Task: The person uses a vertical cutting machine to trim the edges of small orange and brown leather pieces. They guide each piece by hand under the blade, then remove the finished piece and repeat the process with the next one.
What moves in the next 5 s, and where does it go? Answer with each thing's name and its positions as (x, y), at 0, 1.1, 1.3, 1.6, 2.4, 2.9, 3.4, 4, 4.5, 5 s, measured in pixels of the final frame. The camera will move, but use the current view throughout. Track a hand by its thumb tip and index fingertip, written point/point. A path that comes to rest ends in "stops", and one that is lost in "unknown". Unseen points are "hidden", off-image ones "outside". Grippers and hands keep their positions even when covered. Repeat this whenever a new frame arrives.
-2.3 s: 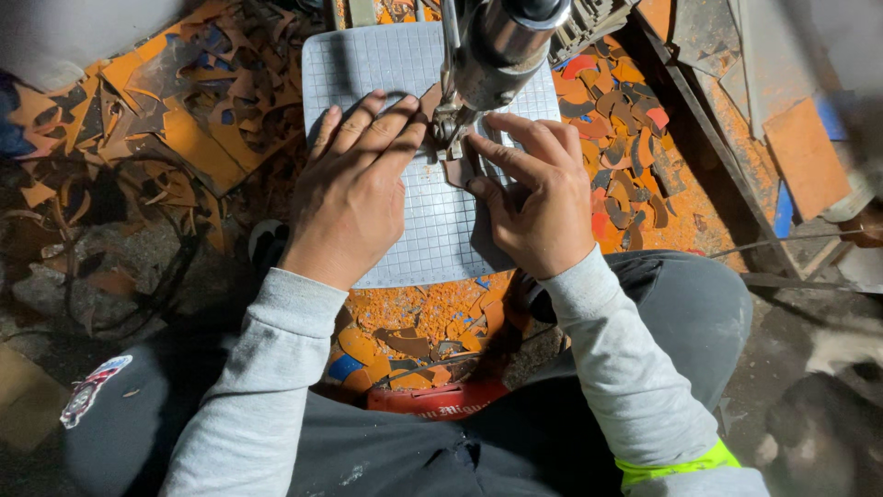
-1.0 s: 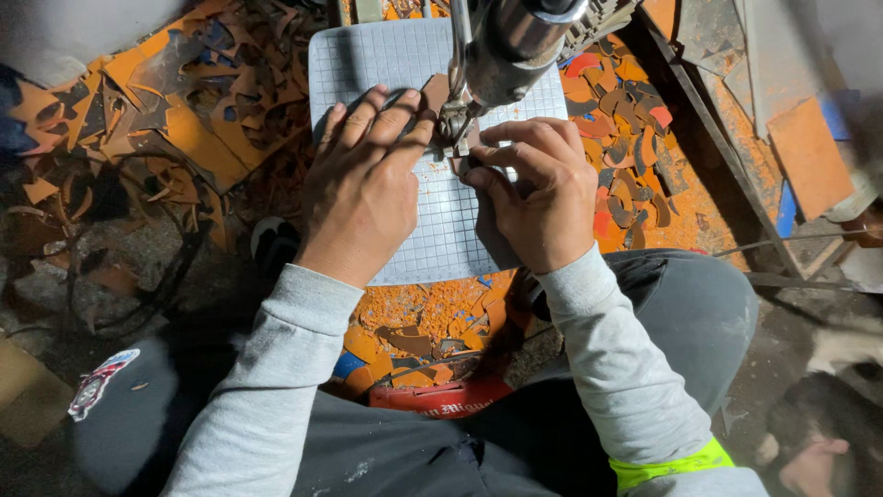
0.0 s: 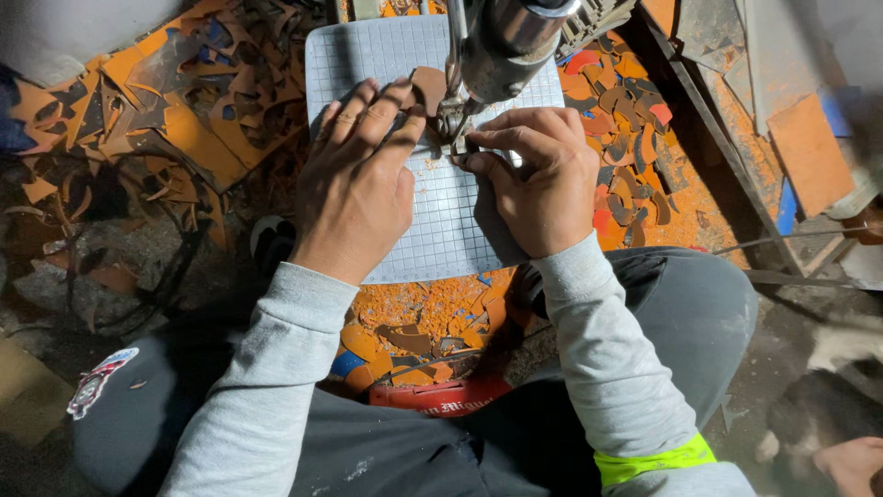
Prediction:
curved brown leather piece: (432, 94) (423, 92) (423, 92) (421, 91) (419, 99) (431, 73) (621, 95) hidden hidden hidden
curved orange leather piece: hidden hidden hidden hidden hidden hidden hidden hidden (620, 95) (464, 222)
left hand: (403, 161)/(413, 121) (392, 159)/(403, 117) (392, 160)/(402, 117) (391, 160)/(401, 114) (177, 161)/(159, 134) (386, 144)/(383, 105) (261, 156)/(231, 89) (259, 133)/(201, 67) (296, 166)/(288, 152) (448, 263)/(437, 223)
right hand: (474, 161)/(476, 132) (476, 147)/(477, 123) (476, 145)/(477, 120) (475, 141)/(481, 118) (486, 122)/(493, 85) (502, 111)/(529, 79) (623, 117)/(621, 125) (522, 195)/(524, 188) (641, 138)/(649, 137) (498, 264)/(501, 241)

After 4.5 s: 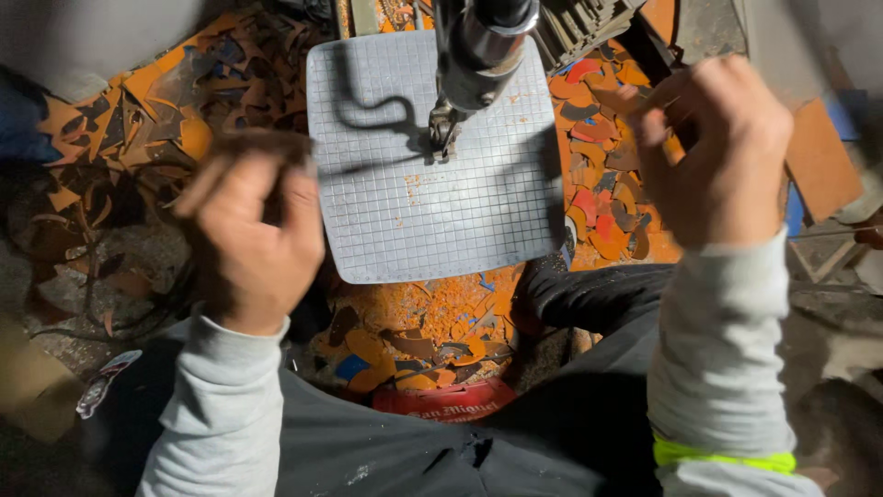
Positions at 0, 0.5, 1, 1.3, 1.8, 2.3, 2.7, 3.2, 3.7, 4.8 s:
curved orange leather piece: (624, 101) (469, 224) (491, 267) (501, 213) (464, 201) (459, 194) (460, 192) (460, 194) (462, 189) (464, 183)
left hand: (309, 169)/(301, 156) (453, 263)/(443, 224) (497, 299)/(468, 244) (467, 274)/(459, 231) (446, 256)/(444, 232) (441, 249)/(441, 221) (442, 251)/(442, 220) (414, 257)/(436, 231) (418, 247)/(431, 231) (437, 240)/(441, 230)
right hand: (645, 143)/(653, 141) (502, 265)/(505, 242) (519, 277)/(508, 236) (504, 229)/(541, 176) (472, 239)/(489, 187) (468, 231)/(484, 179) (472, 226)/(483, 178) (474, 223)/(482, 180) (478, 216)/(491, 187) (462, 228)/(492, 175)

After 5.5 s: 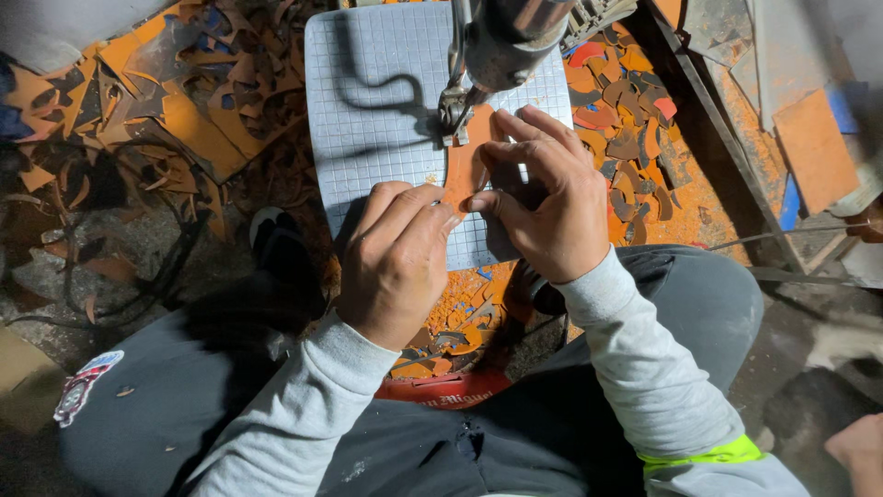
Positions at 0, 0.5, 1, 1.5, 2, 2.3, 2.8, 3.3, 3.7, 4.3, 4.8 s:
curved orange leather piece: (465, 159) (463, 159) (463, 156) (471, 151) (468, 147) (467, 146) (467, 142) (468, 138) (470, 133) (470, 129) (469, 126)
left hand: (448, 216)/(449, 210) (448, 213)/(448, 210) (447, 209)/(447, 205) (438, 201)/(446, 186) (418, 158)/(418, 115) (416, 157)/(424, 113) (407, 151)/(423, 112) (395, 143)/(416, 100) (395, 141)/(418, 110) stops
right hand: (466, 204)/(493, 148) (467, 200)/(492, 146) (474, 210)/(483, 168) (463, 214)/(485, 168) (464, 209)/(482, 162) (464, 205)/(481, 157) (467, 199)/(480, 151) (470, 195)/(481, 149) (470, 192)/(482, 145) (469, 187)/(483, 143) (471, 180)/(485, 134)

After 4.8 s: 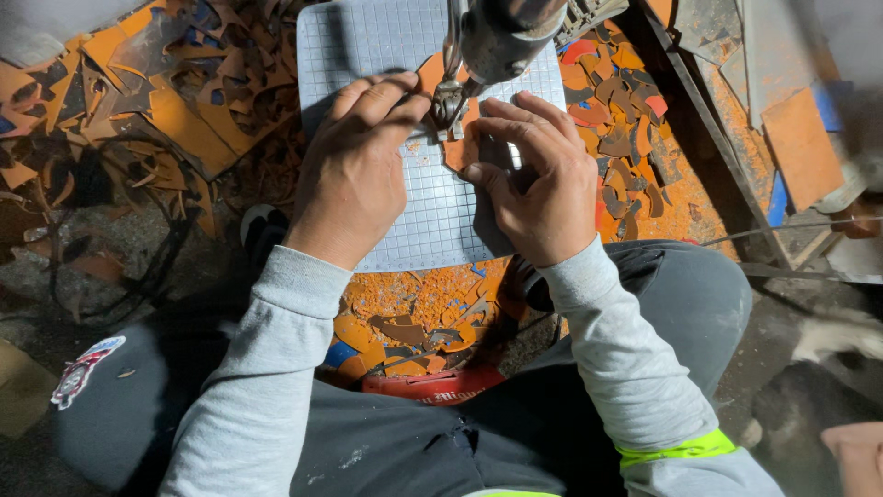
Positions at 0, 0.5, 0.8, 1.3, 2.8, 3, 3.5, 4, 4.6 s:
curved orange leather piece: (465, 117) (445, 94) (433, 78) (428, 76) (418, 74) (417, 74) (416, 72) (432, 60) (574, 160)
left hand: (389, 134)/(416, 102) (387, 137)/(416, 106) (397, 138)/(415, 103) (402, 139)/(411, 103) (397, 135)/(401, 96) (395, 135)/(401, 98) (394, 131)/(398, 98) (313, 99)/(300, 83) (312, 253)/(303, 252)
right hand: (467, 171)/(481, 126) (473, 163)/(482, 120) (476, 161)/(481, 115) (485, 147)/(484, 108) (481, 130)/(498, 92) (482, 126)/(501, 94) (478, 124)/(489, 94) (526, 106)/(511, 92) (569, 166)/(565, 163)

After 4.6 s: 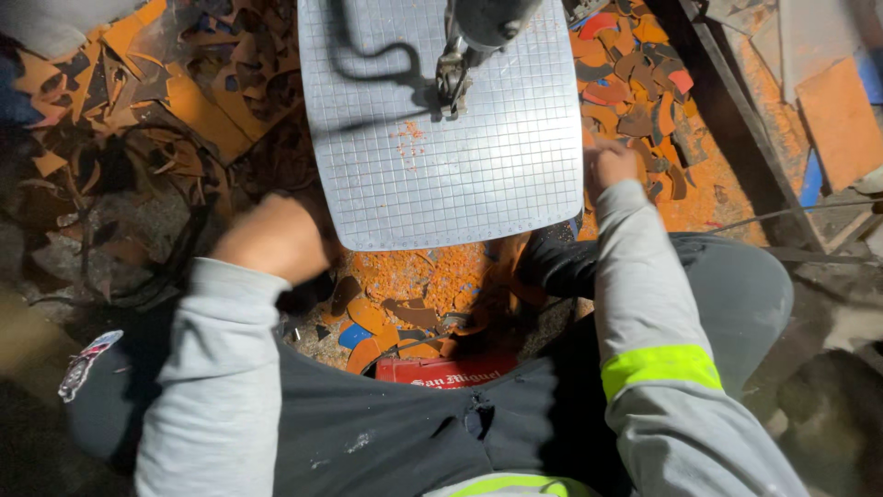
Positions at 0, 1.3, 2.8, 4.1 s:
curved brown leather piece: hidden (575, 149) (542, 152) (473, 146)
left hand: (319, 235)/(310, 234) (449, 215)/(456, 183) (459, 201)/(460, 140) (452, 198)/(450, 184)
right hand: (584, 147)/(581, 144) (608, 152)/(600, 130) (586, 152)/(601, 120) (491, 176)/(500, 121)

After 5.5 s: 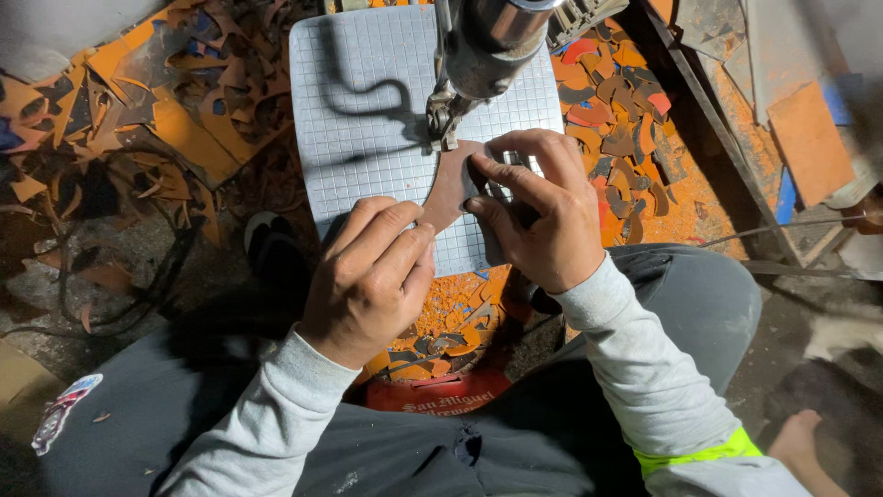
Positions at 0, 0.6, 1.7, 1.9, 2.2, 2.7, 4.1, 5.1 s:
curved brown leather piece: (450, 185) (450, 183) (451, 176) (450, 175) (451, 173) (452, 170) (451, 163) (447, 160)
left hand: (427, 240)/(428, 226) (428, 239)/(427, 228) (434, 236)/(430, 219) (435, 233)/(431, 217) (436, 231)/(432, 213) (439, 229)/(432, 210) (438, 220)/(435, 202) (442, 208)/(436, 197)

